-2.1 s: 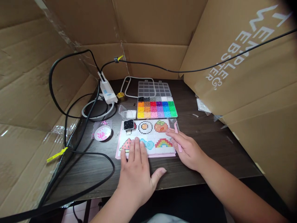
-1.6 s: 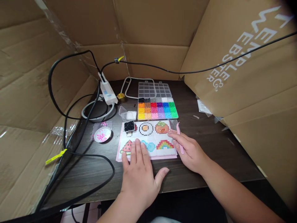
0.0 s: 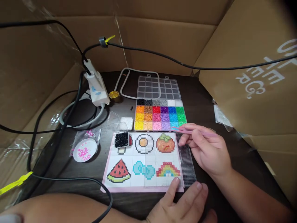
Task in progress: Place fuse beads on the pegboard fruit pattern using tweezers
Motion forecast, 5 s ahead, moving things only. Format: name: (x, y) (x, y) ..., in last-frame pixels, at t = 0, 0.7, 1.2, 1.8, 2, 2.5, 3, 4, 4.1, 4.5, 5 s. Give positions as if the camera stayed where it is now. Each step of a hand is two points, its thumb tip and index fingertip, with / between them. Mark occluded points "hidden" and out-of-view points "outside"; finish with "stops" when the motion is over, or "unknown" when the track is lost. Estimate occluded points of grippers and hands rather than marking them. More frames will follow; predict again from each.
pink tweezers: (194, 132) (193, 128) (195, 124) (204, 121) (202, 122) (197, 121) (195, 123) (190, 127) (190, 127) (193, 129) (191, 142)
left hand: (202, 220)/(216, 214) (202, 216)/(214, 209) outside/(213, 207) outside/(213, 204) outside/(212, 204) outside/(209, 203) outside/(210, 203) unknown
right hand: (192, 130)/(185, 127) (193, 124)/(186, 124) (197, 118)/(189, 121) (210, 114)/(196, 116) (202, 116)/(194, 117) (196, 116)/(190, 117) (193, 118)/(186, 120) (187, 122)/(183, 122) (187, 122)/(182, 122) (190, 125)/(183, 123) (182, 141)/(178, 140)

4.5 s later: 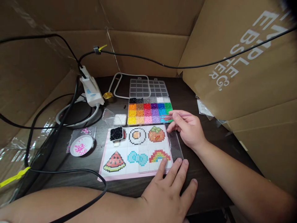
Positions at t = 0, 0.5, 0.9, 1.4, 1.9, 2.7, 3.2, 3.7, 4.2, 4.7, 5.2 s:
pink tweezers: (176, 117) (175, 128) (175, 130) (174, 131) (173, 132) (172, 132) (172, 134) (172, 135) (172, 135) (177, 124) (156, 111)
left hand: (194, 222)/(197, 182) (192, 198)/(197, 181) (192, 198)/(198, 181) (193, 197)/(197, 181) (194, 198)/(196, 182) (194, 199)/(196, 184) (194, 200)/(197, 184) (195, 202)/(197, 184) (194, 202)/(198, 185) (194, 201)/(197, 183) (191, 198)/(197, 185)
right hand: (173, 113)/(169, 114) (167, 128)/(165, 128) (167, 129)/(165, 135) (166, 131)/(165, 132) (166, 131)/(163, 133) (165, 131)/(164, 132) (165, 133)/(162, 134) (166, 134)/(163, 135) (165, 134)/(163, 136) (170, 122)/(171, 124) (149, 110)/(152, 111)

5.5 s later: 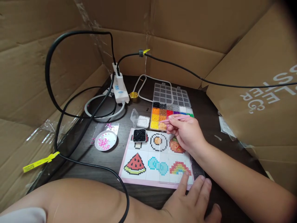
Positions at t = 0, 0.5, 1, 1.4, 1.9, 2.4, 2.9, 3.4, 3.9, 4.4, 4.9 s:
pink tweezers: (174, 120) (177, 119) (207, 139) (206, 149) (204, 149) (204, 150) (205, 148) (221, 134) (192, 120) (185, 117) (179, 119)
left hand: (215, 219)/(218, 207) (215, 222)/(218, 209) outside/(218, 207) outside/(219, 207) outside/(219, 207) outside/(219, 207) outside/(219, 206) outside/(218, 205) outside/(218, 205) (216, 222)/(218, 205) (218, 220)/(219, 207)
right hand: (166, 117)/(167, 120) (170, 115)/(171, 118) (198, 136)/(193, 138) (196, 146)/(191, 146) (194, 146)/(190, 146) (194, 146)/(191, 146) (196, 145)/(192, 145) (216, 132)/(211, 130) (184, 117)/(183, 115) (178, 115)/(177, 113) (173, 118)/(171, 118)

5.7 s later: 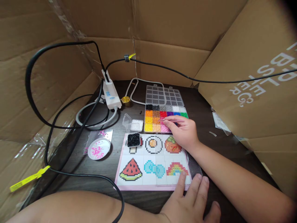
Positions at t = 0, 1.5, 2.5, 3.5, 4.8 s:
pink tweezers: (172, 121) (189, 115) (187, 116) (187, 134) (176, 112)
left hand: (217, 221)/(218, 206) outside/(218, 204) outside/(218, 204) outside/(218, 204) (215, 220)/(216, 203)
right hand: (165, 121)/(164, 120) (183, 113)/(181, 114) (181, 114)/(178, 114) (181, 137)/(181, 139) (169, 112)/(169, 112)

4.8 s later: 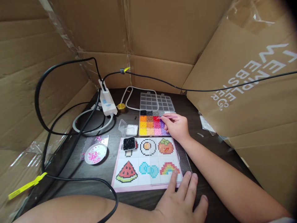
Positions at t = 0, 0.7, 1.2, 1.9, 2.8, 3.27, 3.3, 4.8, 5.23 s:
pink tweezers: (168, 117) (167, 118) (167, 118) (177, 122) (189, 148) (190, 146) (190, 146) (190, 145) (190, 142)
left hand: (204, 213)/(206, 198) (205, 215)/(206, 198) (205, 218)/(206, 198) outside/(206, 198) stops
right hand: (161, 117)/(161, 117) (161, 117)/(162, 117) (161, 116)/(162, 118) (169, 120)/(170, 121) (181, 144)/(180, 145) (180, 144)/(180, 145) (180, 144)/(180, 145) (181, 143)/(181, 144) (186, 140)/(185, 139)

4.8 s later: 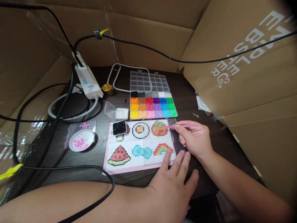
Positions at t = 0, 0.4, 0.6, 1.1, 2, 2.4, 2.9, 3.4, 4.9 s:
pink tweezers: (183, 126) (183, 123) (187, 120) (169, 97) (167, 101) (167, 101) (163, 100) (162, 99) (158, 99)
right hand: (174, 124)/(174, 125) (179, 121)/(179, 121) (183, 117)/(181, 116) (163, 95)/(160, 97) (160, 100)/(158, 100) (160, 100)/(158, 100) (155, 100)/(155, 99) (153, 99)/(153, 99) (151, 98)/(151, 99)

